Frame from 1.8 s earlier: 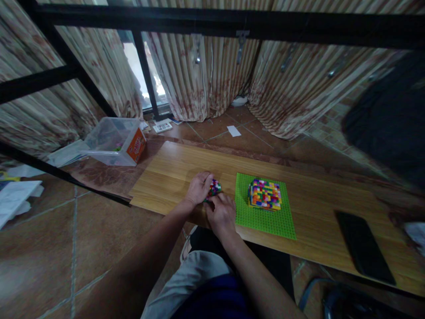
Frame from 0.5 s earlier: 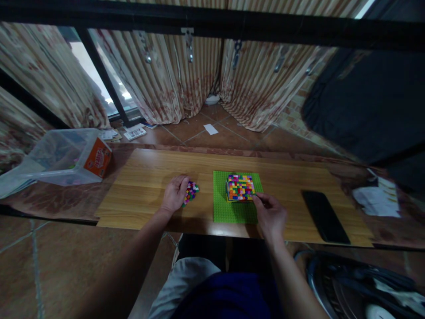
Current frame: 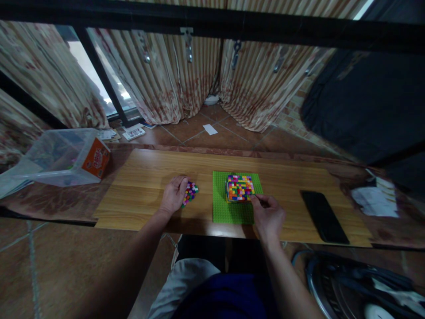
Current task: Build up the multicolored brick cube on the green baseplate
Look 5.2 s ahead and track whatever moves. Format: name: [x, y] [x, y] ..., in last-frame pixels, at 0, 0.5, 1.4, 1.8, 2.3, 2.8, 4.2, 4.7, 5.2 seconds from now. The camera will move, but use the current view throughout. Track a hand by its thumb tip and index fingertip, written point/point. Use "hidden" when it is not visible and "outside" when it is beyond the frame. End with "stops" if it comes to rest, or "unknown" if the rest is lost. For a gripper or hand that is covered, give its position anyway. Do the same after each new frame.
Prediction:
small toy brick: hidden hidden hidden [192, 206] [251, 202] [252, 194] [249, 195] hidden hidden
right hand: [253, 194]/[255, 197] [252, 195]/[253, 199] [181, 207]/[183, 207] [196, 209]/[189, 210] [253, 205]/[250, 203] [253, 196]/[251, 193] [250, 193]/[255, 195] [241, 206]/[241, 206] [196, 201]/[192, 199]

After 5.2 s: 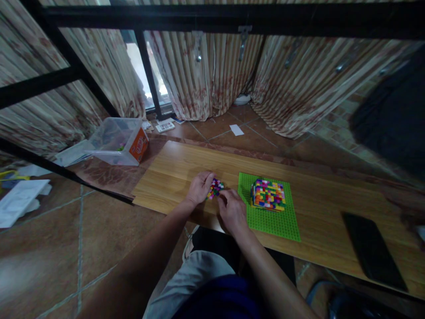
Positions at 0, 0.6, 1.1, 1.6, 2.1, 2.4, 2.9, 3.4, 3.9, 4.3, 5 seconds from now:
small toy brick: [218, 193] [238, 204] [277, 201] [276, 201] [277, 201] hidden hidden hidden hidden hidden hidden
small toy brick: hidden hidden hidden hidden hidden hidden hidden [221, 188] [265, 206] [275, 202] [273, 201]
right hand: [220, 198]/[216, 195] [241, 209]/[235, 204] [281, 205]/[279, 203] [279, 202]/[280, 201] [278, 200]/[284, 202] [283, 205]/[288, 207] [233, 204]/[227, 199] [221, 192]/[218, 193] [267, 212]/[263, 207] [278, 207]/[275, 204] [276, 203]/[274, 201]

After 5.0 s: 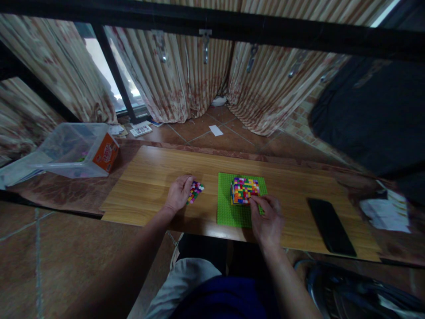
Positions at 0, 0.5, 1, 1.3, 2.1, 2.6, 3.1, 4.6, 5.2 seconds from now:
small toy brick: hidden hidden hidden hidden [213, 203] [248, 198] [249, 196] hidden hidden
small toy brick: hidden hidden hidden hidden hidden hidden hidden [201, 194] [244, 202]
right hand: [253, 200]/[251, 198] [253, 205]/[252, 199] [210, 195]/[204, 187] [205, 191]/[199, 188] [216, 205]/[211, 205] [251, 201]/[249, 200] [251, 197]/[251, 195] [202, 198]/[200, 197] [247, 206]/[244, 203]

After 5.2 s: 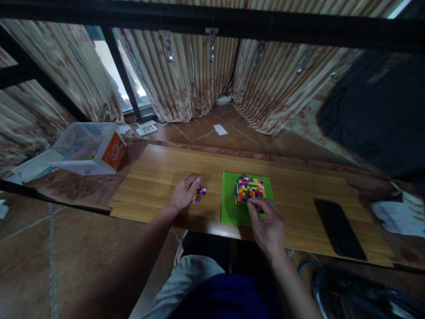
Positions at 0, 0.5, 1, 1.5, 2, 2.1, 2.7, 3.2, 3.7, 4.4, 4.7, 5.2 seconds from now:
small toy brick: [248, 201] [253, 196] [256, 192] hidden hidden hidden hidden hidden hidden hidden hidden hidden
small white toy brick: hidden hidden hidden hidden hidden hidden hidden [205, 192] [228, 204] [248, 197] [250, 196] hidden
right hand: [251, 205]/[248, 202] [255, 200]/[252, 198] [257, 196]/[258, 192] [254, 195]/[255, 191] [260, 198]/[259, 193] [257, 202]/[254, 195] [210, 196]/[204, 189] [206, 193]/[203, 195] [231, 211]/[226, 205] [251, 199]/[248, 197] [253, 199]/[250, 196] [257, 198]/[256, 193]

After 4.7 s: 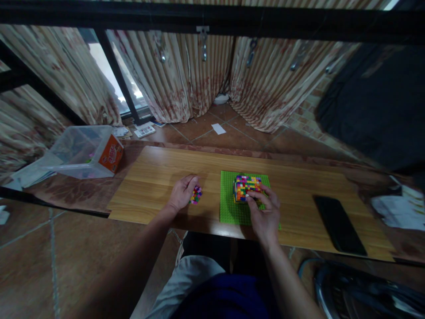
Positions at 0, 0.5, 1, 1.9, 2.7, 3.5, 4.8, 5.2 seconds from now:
small toy brick: hidden hidden hidden hidden hidden [203, 195] [242, 196] [243, 195]
right hand: [251, 197]/[248, 195] [255, 196]/[254, 191] [250, 193]/[257, 185] [226, 203]/[221, 198] [201, 197]/[198, 196] [203, 196]/[201, 199] [245, 197]/[242, 195] [245, 196]/[244, 195]

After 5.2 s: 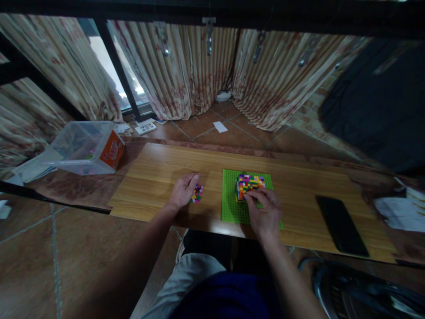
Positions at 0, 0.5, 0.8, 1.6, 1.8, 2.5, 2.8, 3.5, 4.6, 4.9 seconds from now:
small toy brick: hidden hidden hidden hidden hidden hidden [208, 199] [244, 192] hidden hidden
right hand: [247, 194]/[246, 194] [249, 201]/[245, 195] [255, 203]/[255, 190] [252, 203]/[249, 196] [253, 207]/[253, 196] [203, 188]/[199, 189] [211, 200]/[207, 200] [247, 195]/[243, 194] [241, 205]/[238, 198] [208, 208]/[206, 203]

